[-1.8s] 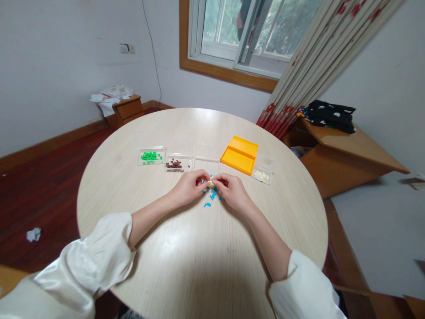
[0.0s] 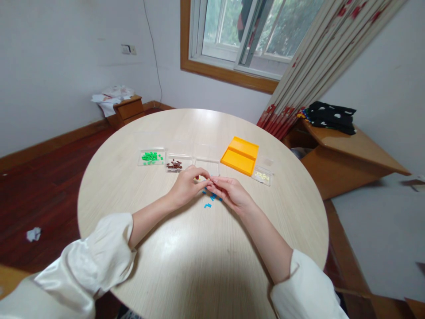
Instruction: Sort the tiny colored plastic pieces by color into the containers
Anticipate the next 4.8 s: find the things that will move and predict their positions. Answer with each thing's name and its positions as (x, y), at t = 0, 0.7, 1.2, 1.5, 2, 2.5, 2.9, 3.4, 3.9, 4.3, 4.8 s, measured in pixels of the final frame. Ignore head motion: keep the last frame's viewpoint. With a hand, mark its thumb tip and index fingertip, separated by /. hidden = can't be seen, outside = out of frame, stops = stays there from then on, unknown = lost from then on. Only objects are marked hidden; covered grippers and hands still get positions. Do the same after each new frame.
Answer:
tiny cream plastic pieces: hidden hidden (257, 163) (264, 169) (273, 177) hidden hidden hidden hidden hidden hidden
left hand: (210, 182)/(209, 181) (213, 181)/(212, 182) (207, 173)/(207, 170) (200, 165)/(201, 167) (196, 162)/(198, 165) stops
right hand: (210, 180)/(209, 180) (211, 182)/(210, 181) (256, 163)/(258, 162) (278, 170)/(276, 169) (276, 173)/(273, 170) (244, 179)/(239, 178) (232, 188)/(228, 188) (231, 186)/(228, 187) stops

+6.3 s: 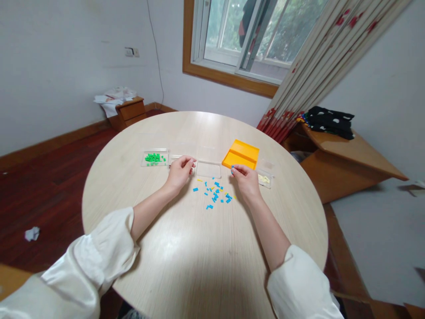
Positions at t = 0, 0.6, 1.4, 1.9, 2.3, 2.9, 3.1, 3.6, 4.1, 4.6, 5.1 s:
left hand: (194, 160)/(195, 163) (192, 161)/(195, 163) (201, 182)/(207, 184) (201, 184)/(204, 187) (200, 184)/(203, 186) (201, 180)/(204, 181) (200, 178)/(204, 179) (200, 176)/(202, 178) (201, 176)/(205, 176) (204, 178)/(207, 178) (203, 185)/(208, 186)
right hand: (230, 167)/(231, 167) (222, 167)/(217, 165) (219, 185)/(213, 184) (219, 184)/(215, 186) (219, 177)/(216, 177) (219, 184)/(215, 185) (219, 186)/(215, 189) (222, 171)/(220, 171) (213, 176)/(209, 171) (213, 174)/(211, 174) (223, 174)/(217, 173)

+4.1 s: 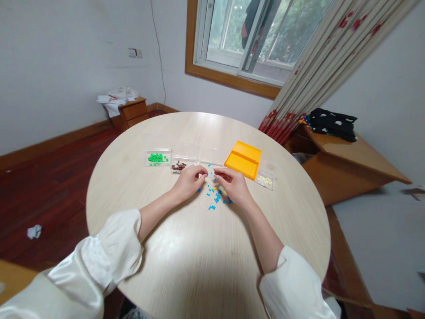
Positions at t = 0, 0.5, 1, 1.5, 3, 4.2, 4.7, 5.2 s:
tiny blue plastic piece: hidden hidden hidden hidden hidden (219, 189) (218, 184) (225, 165)
left hand: (204, 176)/(207, 176) (207, 178)/(209, 179) (206, 185)/(210, 186) (204, 186)/(206, 189) (207, 190)/(209, 193) (203, 170)/(206, 172) stops
right hand: (215, 176)/(212, 171) (216, 174)/(213, 174) (225, 175)/(219, 173) (227, 190)/(222, 191) (223, 192)/(219, 194) (224, 192)/(219, 193) (221, 185)/(219, 186) (224, 167)/(224, 165)

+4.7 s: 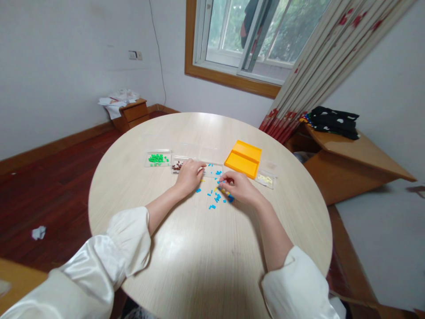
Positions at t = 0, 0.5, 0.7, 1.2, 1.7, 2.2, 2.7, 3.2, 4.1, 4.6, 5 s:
tiny blue plastic piece: (219, 183) (226, 165) hidden hidden hidden hidden hidden hidden hidden hidden hidden
left hand: (203, 170)/(206, 168) (205, 169)/(206, 171) (206, 171)/(207, 173) (211, 191)/(214, 191) (210, 191)/(211, 194) (209, 183)/(209, 187) (203, 169)/(205, 170) (204, 173)/(207, 173) (202, 174)/(206, 175) (204, 175)/(207, 175) (206, 186)/(209, 189)
right hand: (222, 185)/(220, 185) (225, 167)/(225, 164) (226, 166)/(224, 160) (223, 187)/(219, 190) (220, 184)/(217, 187) (219, 183)/(216, 186) (220, 183)/(215, 186) (218, 183)/(214, 183) (218, 186)/(217, 187) (219, 181)/(217, 183) (224, 173)/(218, 170)

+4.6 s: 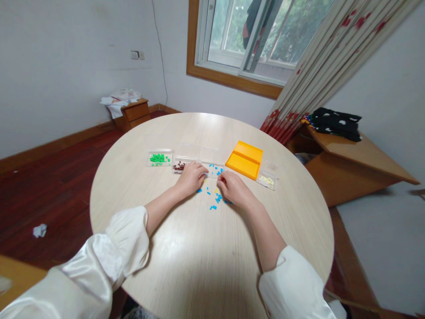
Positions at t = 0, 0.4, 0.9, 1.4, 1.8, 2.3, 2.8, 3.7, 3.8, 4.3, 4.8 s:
small blue plastic brick: (200, 191) (200, 191) (200, 191) (200, 191) (201, 189) (202, 186) (203, 184) (207, 184) (208, 181) hidden hidden
tiny blue plastic piece: (209, 193) (209, 193) (209, 193) (209, 193) (209, 193) (209, 192) (213, 181) hidden hidden hidden hidden
left hand: (205, 175)/(208, 175) (207, 186)/(210, 190) (209, 183)/(210, 186) (209, 178)/(208, 177) (203, 189)/(199, 186) (200, 186)/(201, 189) (203, 180)/(204, 182) (207, 182)/(204, 175) (207, 179)/(203, 174) (199, 178)/(202, 181) (209, 187)/(211, 188)
right hand: (220, 182)/(218, 184) (225, 173)/(219, 170) (212, 183)/(209, 183) (213, 179)/(208, 180) (226, 169)/(221, 168) (210, 193)/(209, 194) (214, 182)/(211, 183) (209, 184)/(205, 183) (210, 182)/(207, 182) (226, 168)/(221, 164) (223, 197)/(220, 197)

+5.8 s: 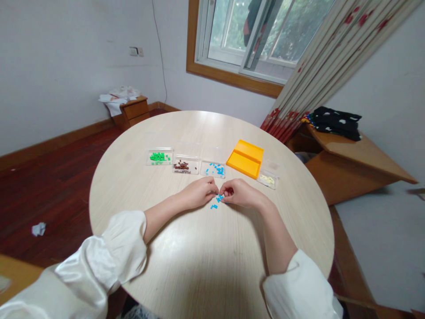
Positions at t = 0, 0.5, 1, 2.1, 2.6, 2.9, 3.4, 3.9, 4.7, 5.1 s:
left hand: (215, 195)/(217, 197) (215, 195)/(217, 197) (213, 195)/(215, 197) (212, 192)/(213, 196) (211, 190)/(213, 193) (212, 186)/(212, 189) (207, 180)/(209, 183) (204, 169)/(207, 169) (216, 201)/(215, 199) (214, 207)/(218, 208)
right hand: (224, 200)/(221, 200) (224, 199)/(221, 200) (224, 199)/(219, 201) (225, 201)/(222, 202) (225, 198)/(222, 203) (223, 198)/(222, 203) (229, 168)/(226, 166) (220, 186)/(213, 187) (225, 191)/(222, 195) (229, 187)/(219, 189)

